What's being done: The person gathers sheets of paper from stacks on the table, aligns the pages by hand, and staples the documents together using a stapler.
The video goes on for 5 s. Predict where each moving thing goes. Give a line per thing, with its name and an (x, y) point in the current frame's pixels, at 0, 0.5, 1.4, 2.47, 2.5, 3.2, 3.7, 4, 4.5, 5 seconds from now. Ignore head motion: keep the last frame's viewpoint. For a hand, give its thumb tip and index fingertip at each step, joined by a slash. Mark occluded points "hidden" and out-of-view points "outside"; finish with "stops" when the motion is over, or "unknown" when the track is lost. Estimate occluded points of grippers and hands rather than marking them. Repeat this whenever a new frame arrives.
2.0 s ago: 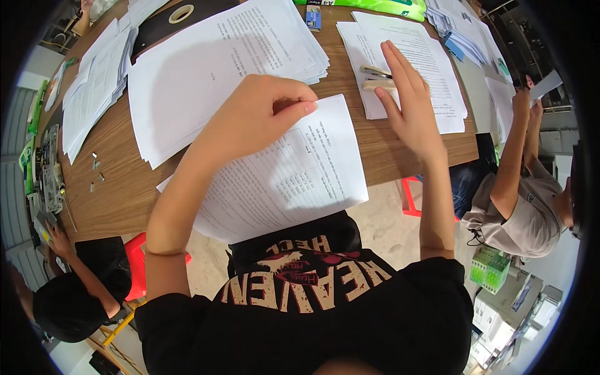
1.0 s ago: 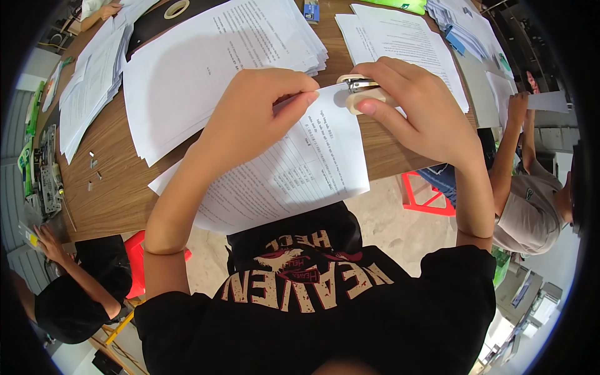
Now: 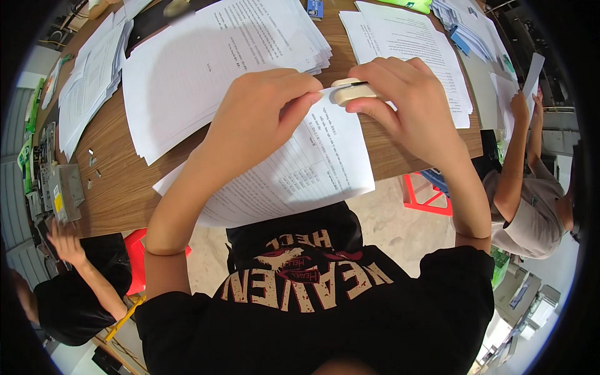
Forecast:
cream stapler: (354, 92) (405, 63) (422, 73) (422, 73) (422, 73) (408, 71) (434, 83) (478, 109) hidden hidden
set of printed sheets: (286, 169) (288, 137) (149, 17) (226, 46) (229, 46) (167, 64) stops
set of printed sheets: (411, 47) (411, 47) (411, 47) (411, 47) (411, 47) (418, 73) (501, 64) (529, 53) (353, 65) (288, 70)
left hand: (313, 98)/(312, 92) (266, 52)/(271, 54) (49, 135)/(55, 105) (195, 113)/(205, 75) (197, 113)/(206, 75) (408, 82)/(416, 62) unknown
right hand: (351, 111)/(360, 79) (411, 90)/(413, 37) (364, 61)/(370, 8) (436, 149)/(430, 138) (440, 150)/(434, 139) (451, 88)/(459, 82) (536, 90)/(543, 78) unknown

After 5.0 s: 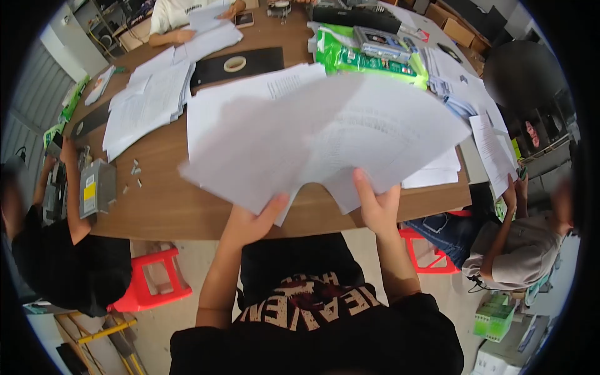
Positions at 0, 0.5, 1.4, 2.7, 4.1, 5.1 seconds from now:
set of printed sheets: (323, 136) (305, 129) (316, 126) (334, 173) (320, 145) (297, 179)
left hand: (282, 197)/(278, 177) (278, 189)/(278, 176) (275, 179)/(279, 166) (291, 209)/(300, 199) (251, 191)/(253, 180) (219, 176)/(222, 155)
right hand: (360, 171)/(356, 159) (337, 186)/(333, 179) (342, 182)/(337, 170) (372, 199)/(370, 180) (385, 181)/(387, 169) (398, 240)/(395, 184)

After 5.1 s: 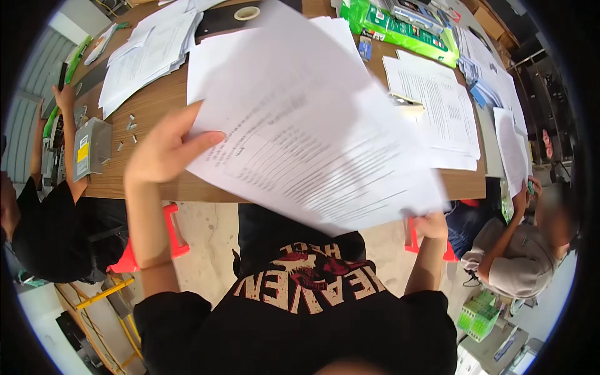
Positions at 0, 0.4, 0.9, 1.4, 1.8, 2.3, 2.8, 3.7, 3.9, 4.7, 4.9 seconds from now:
cream stapler: (406, 104) (406, 104) (406, 104) (406, 104) (402, 103) (396, 103) (370, 120) (379, 113) (378, 115) (424, 115) (425, 116)
set of printed sheets: (309, 141) (298, 173) (329, 163) (343, 175) (355, 175) (355, 175) (358, 180) (345, 176) (339, 177) (278, 40) (284, 62)
left hand: (215, 132)/(221, 107) (298, 126)/(325, 117) (327, 112)/(324, 113) (338, 120)/(337, 117) (341, 126)/(346, 119) (342, 123)/(343, 118) (339, 126)/(343, 120) (305, 164)/(309, 149) (297, 159)/(300, 154) (252, 35)/(266, 14) (280, 98)/(290, 86)
right hand: (414, 226)/(418, 162) (368, 137)/(376, 96) (398, 140)/(397, 138) (396, 146)/(393, 138) (404, 112)/(404, 94) (400, 114)/(396, 92) (380, 131)/(365, 99) (387, 119)/(376, 98) (388, 122)/(377, 102) (424, 126)/(429, 107) (426, 128)/(432, 108)

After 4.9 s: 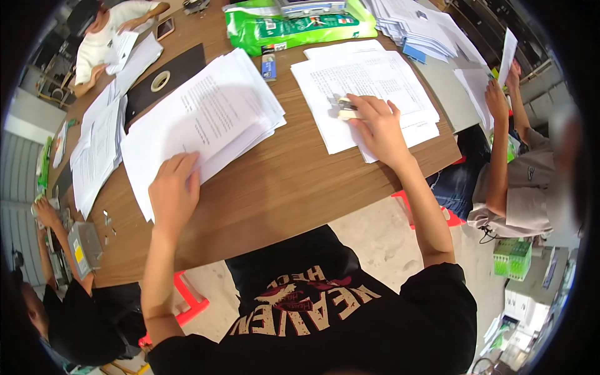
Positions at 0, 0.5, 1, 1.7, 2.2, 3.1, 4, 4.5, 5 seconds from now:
cream stapler: (351, 109) (332, 169) (332, 169) (332, 169) (332, 169) (332, 169) (332, 169) hidden hidden
set of printed sheets: (197, 122) (164, 153) stops
set of printed sheets: (367, 91) (367, 91) (373, 93) (416, 43) (192, 102) (141, 198) (241, 149) (241, 207) (239, 221)
left hand: (191, 169)/(194, 154) (325, 75)/(330, 71) (357, 65)/(349, 49) (378, 18)/(374, 1) (133, 202)/(106, 168) (196, 231)/(187, 213) (183, 229)/(191, 209) (180, 233)/(180, 217) (205, 166)/(217, 150)
right hand: (355, 122)/(352, 99) (347, 176)/(361, 128) (431, 150)/(415, 132) (436, 132)/(448, 115) (325, 167)/(306, 109) (260, 227)/(228, 188) (289, 216)/(285, 171) (243, 150)/(240, 118) (255, 157)/(254, 151)

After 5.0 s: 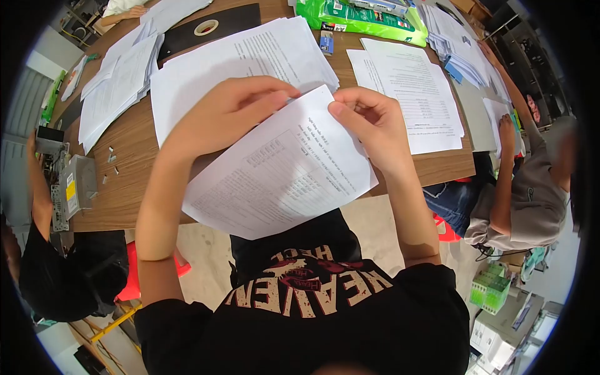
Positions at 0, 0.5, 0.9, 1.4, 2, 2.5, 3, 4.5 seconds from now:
cream stapler: hidden hidden hidden hidden (354, 131) (338, 129) (335, 136) (358, 147)
set of printed sheets: (286, 173) (290, 171) (288, 175) (291, 170) (273, 182) (273, 190) (273, 193) (220, 81)
left hand: (284, 101)/(293, 92) (307, 104)/(301, 112) (307, 107)/(305, 114) (305, 107)/(303, 112) (287, 121)/(285, 116) (308, 127)/(309, 125) (307, 134)/(304, 135) (288, 89)/(295, 79)
right hand: (331, 110)/(328, 104) (326, 108)/(320, 87) (325, 107)/(321, 94) (344, 121)/(351, 73) (349, 142)/(356, 118) (331, 146)/(347, 123) (330, 150)/(345, 129) (356, 159)/(364, 130)

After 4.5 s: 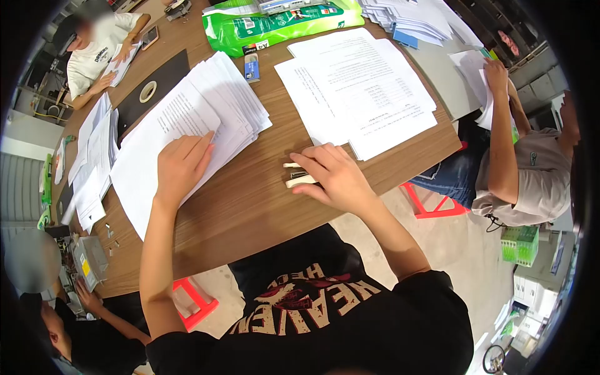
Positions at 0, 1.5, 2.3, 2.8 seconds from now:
cream stapler: (302, 175) (321, 179) stops
set of printed sheets: (169, 145) (185, 137) stops
left hand: (211, 145)/(212, 134) (302, 157)/(313, 144) (313, 185)/(322, 180) (311, 184)/(316, 184)
right hand: (300, 191)/(299, 157) (366, 145)/(368, 130) (418, 122)/(432, 112) (420, 120)/(431, 117)

